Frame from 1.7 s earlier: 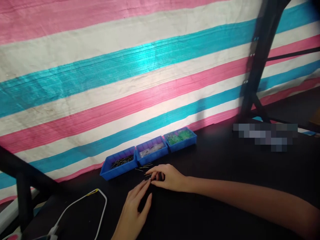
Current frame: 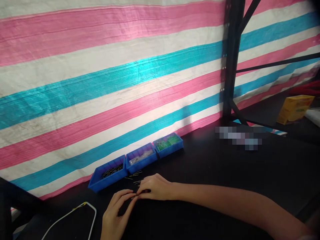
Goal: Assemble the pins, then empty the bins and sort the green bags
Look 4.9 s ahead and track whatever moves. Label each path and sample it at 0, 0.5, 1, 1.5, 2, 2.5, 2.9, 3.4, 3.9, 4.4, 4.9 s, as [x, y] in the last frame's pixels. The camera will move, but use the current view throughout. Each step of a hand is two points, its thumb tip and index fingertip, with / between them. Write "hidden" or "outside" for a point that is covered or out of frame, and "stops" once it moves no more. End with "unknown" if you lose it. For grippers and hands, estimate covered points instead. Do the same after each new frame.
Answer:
thin metal pin: [137, 195] [136, 192] [110, 172] hidden hidden hidden hidden hidden hidden hidden hidden
left hand: [135, 201]/[135, 196] [134, 196]/[134, 193] [110, 175]/[108, 171] [110, 176]/[110, 170] [135, 186]/[137, 181] [138, 186]/[140, 185] [136, 185]/[139, 184] [135, 186]/[139, 187] [134, 185]/[138, 185] [135, 184]/[137, 184] [136, 184]/[139, 180]
right hand: [138, 198]/[137, 196] [138, 193]/[138, 191] [141, 190]/[140, 189] [141, 191]/[136, 186] [145, 185]/[140, 186] [143, 185]/[140, 187] [144, 183]/[140, 185] [140, 187]/[139, 191] [139, 183]/[140, 183] [140, 181]/[140, 182] [141, 179]/[143, 181]

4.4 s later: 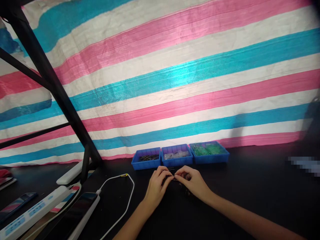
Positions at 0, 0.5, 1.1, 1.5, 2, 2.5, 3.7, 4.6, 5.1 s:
thin metal pin: [174, 176] [174, 175] [146, 158] hidden hidden hidden hidden hidden hidden
thin metal pin: hidden hidden [173, 180] [173, 180] [175, 180] [175, 181] [171, 174] [168, 176] [170, 178]
left hand: [171, 177]/[172, 178] [172, 177]/[174, 175] [146, 160]/[143, 156] [152, 163]/[149, 156] [172, 182]/[173, 183] [174, 185]/[175, 185] [171, 179]/[173, 176] [168, 177]/[169, 177] [170, 178]/[170, 179]
right hand: [176, 176]/[175, 177] [177, 174]/[178, 177] [177, 173]/[178, 177] [176, 174]/[177, 177] [177, 173]/[178, 177] [188, 158]/[197, 173] [184, 165]/[189, 173] stops

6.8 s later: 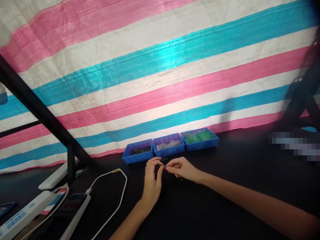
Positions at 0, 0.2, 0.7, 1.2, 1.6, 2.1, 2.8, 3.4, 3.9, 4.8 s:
thin metal pin: [163, 166] [165, 164] [167, 166] [165, 164] [145, 153] hidden hidden hidden hidden hidden
thin metal pin: hidden hidden hidden hidden [160, 166] [160, 166] [164, 169] [165, 167] [167, 167] [163, 163]
left hand: [161, 167]/[163, 166] [161, 166]/[163, 165] [167, 169]/[168, 168] [164, 166]/[165, 164] [145, 156]/[144, 151] [151, 159]/[147, 150] [163, 170]/[165, 166] [163, 169]/[165, 166] [166, 170]/[165, 169] [161, 164]/[160, 161]

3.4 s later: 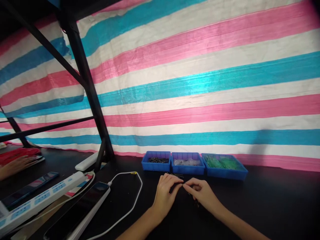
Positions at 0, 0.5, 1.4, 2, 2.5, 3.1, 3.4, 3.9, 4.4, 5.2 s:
thin metal pin: hidden hidden hidden hidden hidden [172, 182] [180, 185] [181, 185] [184, 186] [184, 188]
left hand: [181, 184]/[183, 183] [183, 187]/[183, 185] [179, 179]/[178, 176] [163, 166]/[161, 160] [172, 182]/[175, 179] [172, 180]/[172, 182] [179, 185]/[179, 186] [180, 188]/[183, 184] [181, 188]/[184, 185] [182, 189]/[184, 187]
right hand: [183, 185]/[184, 189] [185, 181]/[186, 187] [187, 183]/[186, 187] [184, 184]/[187, 189] [184, 186]/[187, 191] [184, 186]/[185, 189] [184, 186]/[184, 188] [190, 177]/[201, 195] [197, 171]/[212, 186] [196, 173]/[210, 189]

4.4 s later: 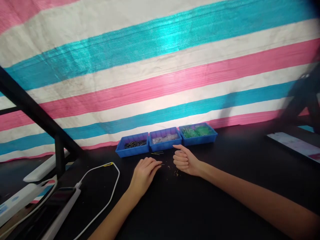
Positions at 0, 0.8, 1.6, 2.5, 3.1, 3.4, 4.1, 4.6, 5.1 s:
thin metal pin: [162, 164] [163, 165] [163, 165] [163, 166] [162, 161] [160, 162] [159, 165] [157, 164] [131, 147]
left hand: [159, 166]/[162, 163] [160, 167]/[162, 164] [161, 167]/[163, 165] [160, 167]/[162, 165] [159, 166]/[160, 161] [158, 166]/[161, 163] [159, 167]/[159, 164] [157, 165]/[157, 166] [131, 148]/[130, 143]
right hand: [174, 146]/[188, 156] [172, 149]/[186, 159] [178, 153]/[178, 156] [178, 154]/[178, 156] [170, 152]/[170, 156] [165, 164]/[160, 160] [163, 162]/[160, 162] [159, 171]/[160, 173] [162, 161]/[161, 164]

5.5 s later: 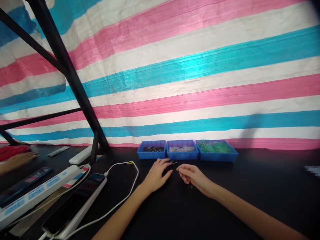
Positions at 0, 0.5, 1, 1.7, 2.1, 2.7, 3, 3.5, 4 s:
thin metal pin: [173, 163] [171, 169] [178, 172] [177, 168] [176, 168] [177, 172] [158, 155] hidden hidden
left hand: [171, 170]/[173, 163] [171, 172]/[174, 173] [177, 175]/[180, 175] [176, 171]/[177, 170] [173, 170]/[176, 168] [177, 173]/[178, 173] [160, 156]/[161, 153] [150, 150]/[150, 148] [172, 169]/[175, 161]
right hand: [179, 169]/[177, 172] [178, 170]/[177, 173] [178, 170]/[175, 168] [179, 166]/[176, 170] [178, 169]/[177, 174] [179, 169]/[177, 171] [185, 159]/[180, 159] [185, 162]/[181, 162] [184, 162]/[181, 163]

